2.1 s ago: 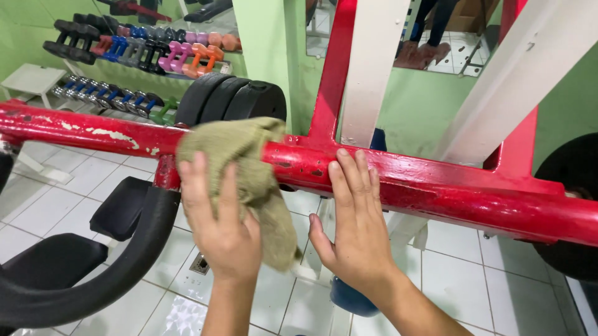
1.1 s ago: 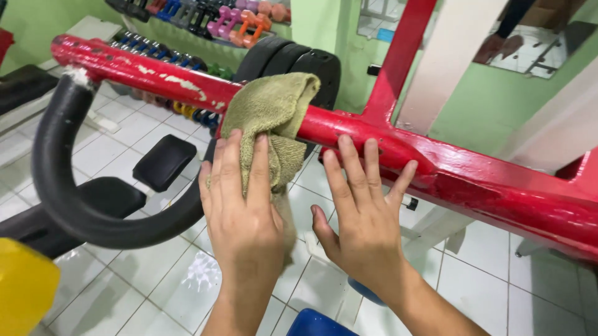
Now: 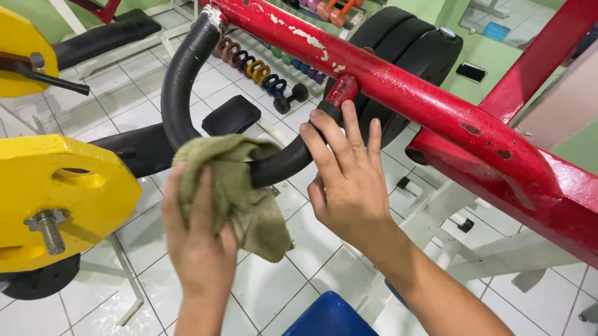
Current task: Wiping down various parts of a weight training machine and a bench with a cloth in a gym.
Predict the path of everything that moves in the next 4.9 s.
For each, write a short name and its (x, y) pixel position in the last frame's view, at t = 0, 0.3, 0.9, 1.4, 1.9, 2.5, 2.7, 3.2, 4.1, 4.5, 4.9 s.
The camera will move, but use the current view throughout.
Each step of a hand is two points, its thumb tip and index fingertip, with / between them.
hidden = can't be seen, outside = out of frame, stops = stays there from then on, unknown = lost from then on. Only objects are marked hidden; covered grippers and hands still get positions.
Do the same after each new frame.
olive green cloth: (234, 187) (240, 189) (230, 190) (250, 180) (203, 140) (208, 136) (195, 132) (198, 122) (187, 116) (186, 98) (205, 116)
left hand: (226, 214)/(214, 168) (240, 213)/(223, 173) (209, 194)/(204, 156) (242, 201)/(249, 174) (199, 124)/(206, 92) (235, 138)/(200, 97) (219, 105)/(207, 69) (219, 117)/(202, 84) (222, 81)/(211, 52) (226, 46)/(217, 20) (218, 122)/(195, 81)
right hand: (320, 176)/(301, 129) (313, 181)/(290, 142) (309, 185)/(300, 148) (304, 185)/(313, 144) (313, 176)/(327, 144) (271, 197)/(286, 155) (244, 195)/(265, 157) (253, 202)/(265, 155) (250, 188)/(274, 162) (251, 199)/(269, 161) (275, 189)/(276, 168)

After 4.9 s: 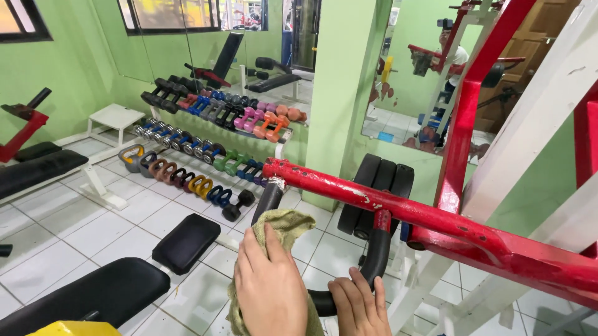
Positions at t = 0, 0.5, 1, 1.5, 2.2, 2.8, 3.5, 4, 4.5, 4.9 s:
olive green cloth: (276, 252) (268, 195) (281, 211) (277, 217) (287, 223) (278, 226) (285, 236) (302, 234) (319, 236) (302, 231)
left hand: (285, 254)/(265, 225) (301, 171)/(299, 149) (349, 191)/(337, 162) (343, 184)/(328, 166) (352, 188)/(337, 166) (317, 198)/(309, 172) (335, 182)/(316, 175) (351, 204)/(353, 165) (354, 226)/(358, 187) (320, 181)/(305, 169)
right hand: (335, 301)/(332, 281) (335, 296)/(331, 281) (356, 261)/(374, 216) (362, 226)/(391, 182) (374, 226)/(395, 185) (398, 203)/(402, 191) (407, 208)/(408, 188) (407, 209)/(406, 197) stops

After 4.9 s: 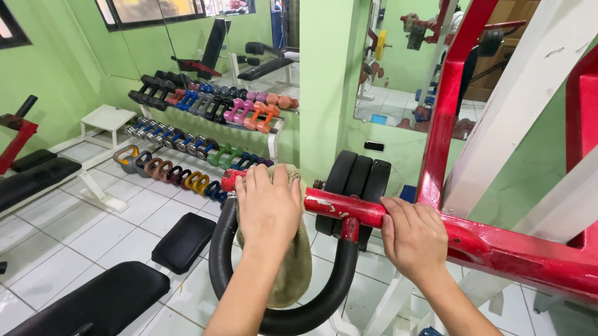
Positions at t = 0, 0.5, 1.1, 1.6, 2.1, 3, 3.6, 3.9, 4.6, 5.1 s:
olive green cloth: (280, 238) (304, 216) (294, 216) (305, 220) (360, 239) (451, 253) outside outside outside outside
left hand: (297, 184)/(281, 172) (341, 194)/(332, 187) (330, 190)/(319, 187) (347, 199)/(339, 191) (437, 223)/(421, 200) (479, 284)/(484, 259) outside outside outside outside
right hand: (387, 214)/(385, 198) (384, 220)/(385, 204) (386, 224)/(382, 206) (423, 240)/(433, 206) (460, 230)/(464, 195) (497, 288)/(472, 242) outside outside outside outside

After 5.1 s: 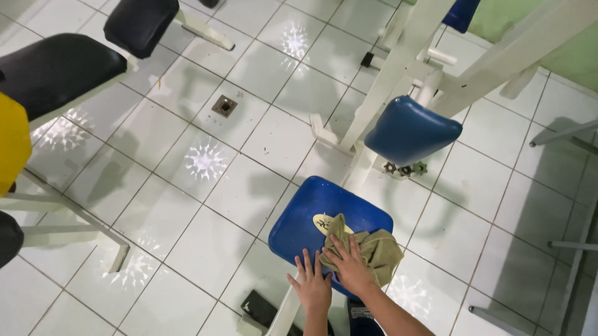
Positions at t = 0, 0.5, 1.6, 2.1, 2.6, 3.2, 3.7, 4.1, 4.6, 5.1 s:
olive green cloth: (366, 252) (372, 246) (358, 250) (362, 230) (364, 217) (367, 219) (368, 238) (327, 220) (364, 225) (356, 267)
left hand: (330, 275)/(315, 253) (334, 277)/(318, 255) (307, 261)/(289, 244) (302, 256)/(288, 239) (303, 259)/(289, 242) (303, 261)/(289, 244) (303, 264)/(291, 246) (299, 276)/(287, 257) (281, 286)/(275, 271) (298, 289)/(286, 275)
right hand: (339, 271)/(323, 247) (345, 261)/(338, 230) (329, 268)/(328, 234) (327, 241)/(334, 208) (335, 229)/(345, 201) (344, 232)/(357, 202) (338, 258)/(338, 226) (294, 238)/(296, 208) (328, 234)/(337, 205) (333, 300)/(318, 263)

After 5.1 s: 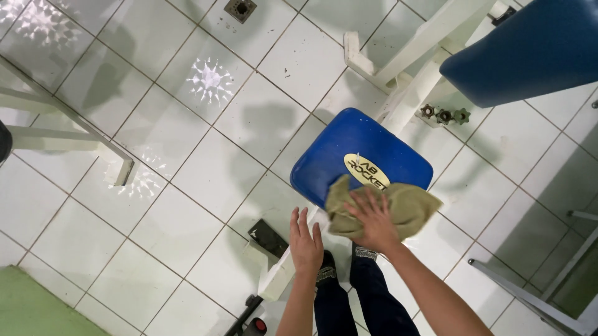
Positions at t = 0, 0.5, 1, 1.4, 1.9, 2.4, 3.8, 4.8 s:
olive green cloth: (381, 209) (362, 207) (395, 192) (367, 216) (386, 171) (385, 187) (304, 249) (300, 245)
left hand: (316, 223)/(305, 207) (313, 225)/(302, 209) (316, 234)/(304, 221) (323, 239)/(311, 224) (325, 250)/(314, 241) (320, 263)/(309, 254) (296, 303)/(278, 285) (262, 325)/(251, 312)
right hand: (349, 236)/(340, 199) (331, 221)/(324, 186) (384, 219)/(391, 187) (353, 240)/(354, 205) (357, 186)/(372, 155) (375, 209)/(371, 178) (319, 265)/(298, 245) (290, 267)/(290, 239)

